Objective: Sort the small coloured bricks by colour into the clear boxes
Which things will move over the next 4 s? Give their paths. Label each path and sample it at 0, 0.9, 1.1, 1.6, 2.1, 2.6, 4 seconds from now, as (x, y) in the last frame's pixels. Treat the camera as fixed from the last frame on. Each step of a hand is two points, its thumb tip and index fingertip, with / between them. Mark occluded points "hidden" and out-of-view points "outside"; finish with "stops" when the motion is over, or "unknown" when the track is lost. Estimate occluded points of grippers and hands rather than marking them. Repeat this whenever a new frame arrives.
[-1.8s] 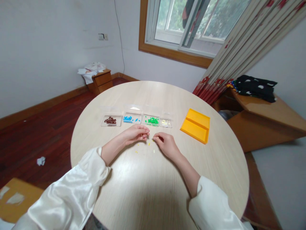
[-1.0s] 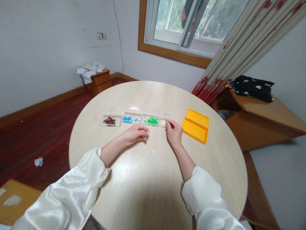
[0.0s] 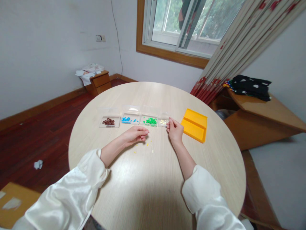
right hand: (170, 118)/(167, 119) (166, 121)/(166, 119) (165, 122)/(167, 120) (165, 122)/(164, 120) (145, 132)/(145, 131) (147, 131)/(146, 133) (148, 131)/(146, 133)

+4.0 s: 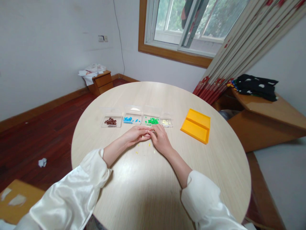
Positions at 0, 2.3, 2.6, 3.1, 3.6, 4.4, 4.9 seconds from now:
left hand: (151, 134)/(153, 131) (144, 131)/(148, 128) (145, 130)/(147, 128) (147, 130)/(148, 128) (150, 132)/(152, 129) (140, 123)/(140, 121) (139, 122)/(138, 122)
right hand: (150, 131)/(148, 133) (163, 124)/(160, 124) (172, 121)/(171, 120) (174, 121)/(172, 120) (148, 133)/(147, 132) (162, 132)/(161, 132) (155, 152)/(154, 154)

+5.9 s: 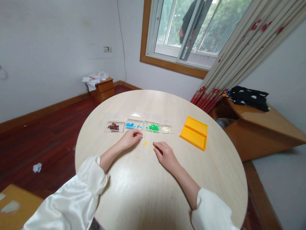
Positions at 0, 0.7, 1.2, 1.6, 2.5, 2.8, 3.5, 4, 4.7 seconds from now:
bunch of small yellow bricks: (146, 143) (145, 144) (149, 146) (164, 142) (199, 135) hidden hidden hidden hidden
small yellow brick: (150, 150) (150, 150) (150, 150) (150, 150) (150, 150) (150, 150) (153, 151) (155, 151) (183, 134)
left hand: (141, 138)/(143, 138) (142, 142)/(143, 143) (142, 140)/(143, 142) (142, 140)/(142, 142) (138, 143)/(136, 144) (134, 146)/(133, 148) (140, 156)/(142, 151) (139, 154)/(141, 155) (137, 151)/(138, 155)
right hand: (156, 148)/(151, 145) (147, 146)/(143, 140) (150, 147)/(147, 148) (155, 150)/(150, 150) (198, 135)/(195, 135) (200, 136)/(196, 134) (156, 152)/(152, 153) (159, 153)/(153, 154) (185, 137)/(182, 136)

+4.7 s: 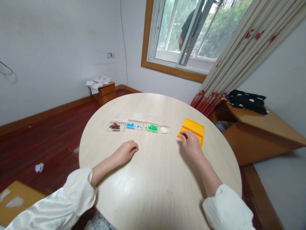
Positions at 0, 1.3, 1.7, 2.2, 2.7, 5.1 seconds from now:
left hand: (136, 149)/(137, 152) (141, 151)/(141, 157) (139, 153)/(141, 157) (135, 150)/(135, 150) (143, 149)/(147, 150) (143, 149)/(143, 151)
right hand: (181, 136)/(179, 135) (161, 154)/(158, 157) (156, 156)/(153, 158) (141, 153)/(137, 156) (144, 149)/(144, 148) (201, 132)/(207, 129)

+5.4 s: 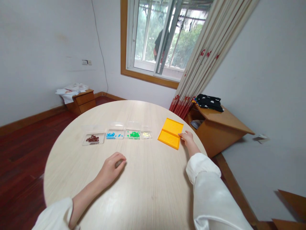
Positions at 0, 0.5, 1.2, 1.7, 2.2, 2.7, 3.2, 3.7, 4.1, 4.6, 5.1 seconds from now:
yellow hinged plastic case: (171, 134) (173, 140) (172, 139) (178, 140) stops
clear box of green bricks: (133, 135) (133, 135) (133, 135) (133, 135) (130, 134) (129, 134) (119, 138) (115, 140) stops
left hand: (125, 161)/(125, 163) (124, 160)/(124, 162) (123, 159)/(124, 162) (120, 160)/(123, 162) (117, 157)/(120, 159) (117, 158)/(121, 159) (117, 156)/(121, 157) (115, 155)/(119, 155) (115, 156)/(119, 158) (115, 157)/(119, 159) (118, 160)/(122, 161)
right hand: (178, 132)/(182, 128) (181, 142)/(179, 138) (170, 146)/(168, 138) (157, 138)/(158, 128) (132, 135)/(128, 123) (134, 143)/(131, 134) (121, 145)/(121, 130) (117, 137)/(113, 132) (117, 141)/(114, 133) (98, 138)/(93, 122) (95, 147)/(89, 144)

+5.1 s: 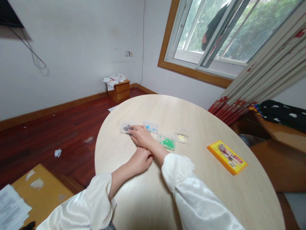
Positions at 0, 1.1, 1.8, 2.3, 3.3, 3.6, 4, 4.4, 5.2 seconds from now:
clear box of brown bricks: (128, 129) (168, 138) (157, 145) (155, 148) (156, 155) (158, 154) (167, 150) (191, 154) (183, 158)
clear box of blue bricks: (150, 128) (150, 128) (150, 128) (150, 128) (157, 147) (159, 146) (170, 142) (194, 142) (188, 150)
clear box of green bricks: (166, 142) (166, 142) (161, 155) (160, 158) (163, 164) (165, 167) (178, 170) (237, 201) (215, 195)
left hand: (151, 157)/(155, 159) (152, 157)/(154, 160) (155, 155)/(152, 136) (154, 158)/(153, 139) (154, 159)/(149, 136) (156, 151)/(149, 132) (167, 138)/(162, 132) (194, 143)/(183, 130) (186, 147)/(178, 136)
right hand: (132, 136)/(128, 131) (170, 143)/(167, 133) (162, 156)/(156, 138) (155, 136)/(154, 119) (159, 162)/(159, 140) (159, 160)/(162, 139) (172, 146)/(177, 135) (216, 153)/(208, 138) (197, 158)/(198, 148)

